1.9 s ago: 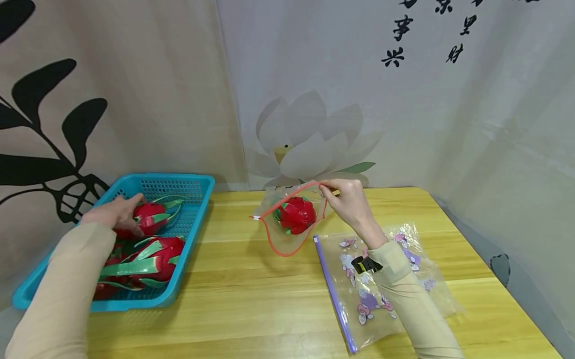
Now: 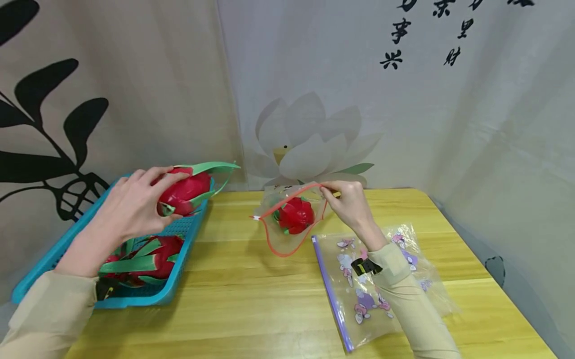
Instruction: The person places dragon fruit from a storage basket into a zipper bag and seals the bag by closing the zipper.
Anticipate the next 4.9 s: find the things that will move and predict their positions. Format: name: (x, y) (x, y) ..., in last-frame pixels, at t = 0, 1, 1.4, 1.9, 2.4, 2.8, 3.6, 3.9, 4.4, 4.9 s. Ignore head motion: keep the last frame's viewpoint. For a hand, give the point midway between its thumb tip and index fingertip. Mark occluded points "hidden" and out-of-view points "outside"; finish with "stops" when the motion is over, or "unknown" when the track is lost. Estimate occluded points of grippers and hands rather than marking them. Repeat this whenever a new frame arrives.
red dragon fruit with green leaves: (184, 190) (247, 229) (269, 229) (278, 228) (281, 227) (281, 226) (287, 226) (290, 224) stops
red dragon fruit with green leaves: (296, 215) (298, 215) (299, 206) (300, 204) hidden hidden hidden hidden hidden hidden
left hand: (179, 196) (239, 241) (258, 245) (271, 243) (277, 240) (273, 240) (284, 243) (293, 240) (290, 235) (294, 236)

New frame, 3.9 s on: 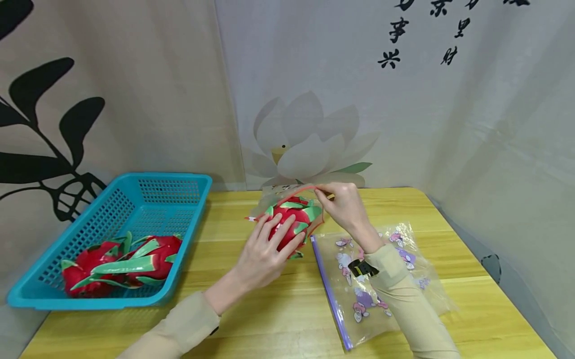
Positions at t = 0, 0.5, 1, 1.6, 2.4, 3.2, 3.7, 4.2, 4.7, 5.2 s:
red dragon fruit with green leaves: (289, 223) (290, 219) (291, 220) (288, 219) (290, 210) (294, 203) (292, 199) stops
left hand: (292, 240) (289, 235) (293, 235) (296, 243) (296, 224) (299, 214) (293, 210) (286, 207) (286, 210) (285, 216)
right hand: (310, 190) (309, 190) (307, 187) (305, 184) (306, 187) (308, 185) (315, 198) (323, 194) (326, 188) (327, 186)

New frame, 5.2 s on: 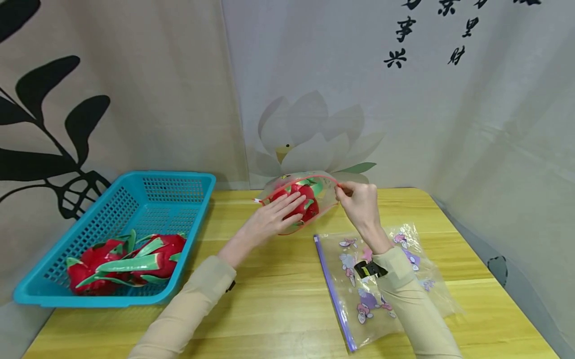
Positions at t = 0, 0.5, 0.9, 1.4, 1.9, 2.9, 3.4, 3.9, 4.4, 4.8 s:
red dragon fruit with green leaves: (292, 197) (296, 201) (294, 202) (293, 202) (297, 200) (300, 207) (297, 209) (289, 215) (285, 215) (281, 217)
red dragon fruit with green leaves: (310, 211) (313, 211) (313, 211) (312, 212) (310, 220) (307, 239) (307, 240) (305, 240) (308, 236) (304, 243)
clear bag with red zipper: (300, 200) (302, 202) (302, 201) (304, 199) (305, 196) (302, 213) (300, 213) (296, 215) stops
left hand: (288, 216) (285, 216) (273, 214) (272, 211) (262, 194) (259, 177) (250, 182) (248, 186) (245, 195) (244, 197)
right hand: (331, 187) (332, 186) (333, 185) (337, 184) (344, 176) (349, 179) (345, 183) (343, 194) (354, 192) (290, 198)

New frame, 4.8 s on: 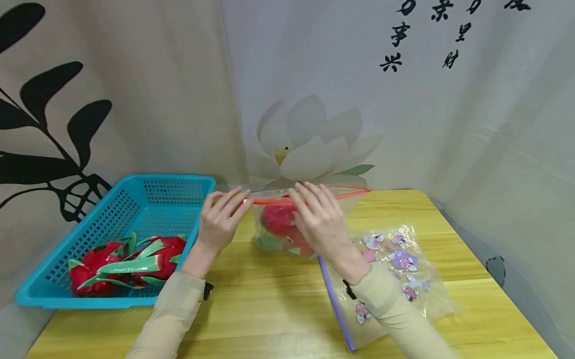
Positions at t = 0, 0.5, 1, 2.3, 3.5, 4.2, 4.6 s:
red dragon fruit with green leaves: (280, 217) (297, 209) (298, 209) (280, 217) (269, 227) (255, 236) (270, 218)
red dragon fruit with green leaves: (303, 243) (312, 233) (313, 231) (306, 236) (303, 237) hidden hidden
clear bag with red zipper: (294, 219) (305, 215) (305, 215) (293, 220) (285, 226) (269, 229) (286, 214)
left hand: (244, 198) (236, 199) (235, 201) (229, 200) (224, 221) (200, 238) (199, 243)
right hand: (289, 199) (237, 202) (241, 201) (351, 189) (284, 225) (258, 224) (277, 213)

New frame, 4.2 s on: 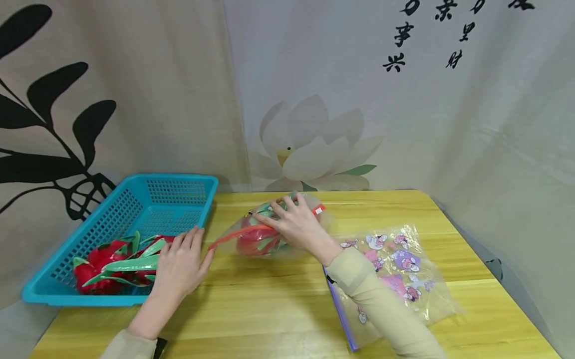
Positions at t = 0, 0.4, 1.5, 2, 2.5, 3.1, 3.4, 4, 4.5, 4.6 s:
red dragon fruit with green leaves: (258, 235) (273, 216) (352, 200) (358, 208) (363, 219) stops
red dragon fruit with green leaves: hidden hidden (379, 189) (383, 195) (386, 204) stops
clear bag with red zipper: (271, 228) (289, 213) (368, 200) (374, 208) (379, 222) stops
clear bag with purple zipper: (386, 281) (386, 281) (386, 281) (386, 281) (415, 284) (419, 286) (420, 286) (403, 293) (340, 248) (329, 248)
right hand: (260, 223) (280, 212) (361, 207) (364, 224) (347, 259) (340, 270) (349, 271) (347, 255) (300, 210) (293, 206)

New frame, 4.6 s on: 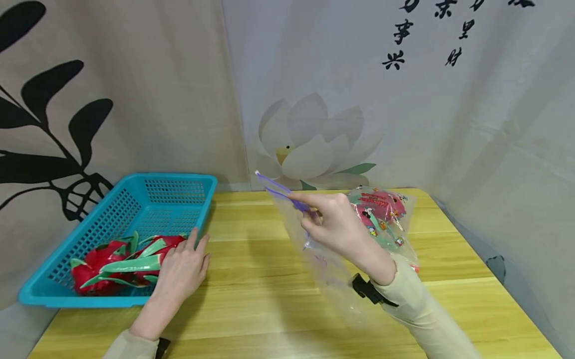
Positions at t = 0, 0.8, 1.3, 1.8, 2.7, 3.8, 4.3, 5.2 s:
clear bag with purple zipper: (327, 261) (254, 233) (255, 240) (256, 222) (253, 233) (260, 229) (257, 217) (252, 217)
left hand: (203, 245) (203, 245) (202, 245) (202, 245) (202, 245) (236, 240) (246, 245) (251, 252)
right hand: (292, 206) (262, 234) (266, 235) (270, 213) (268, 226) (271, 205) (274, 181) (283, 190)

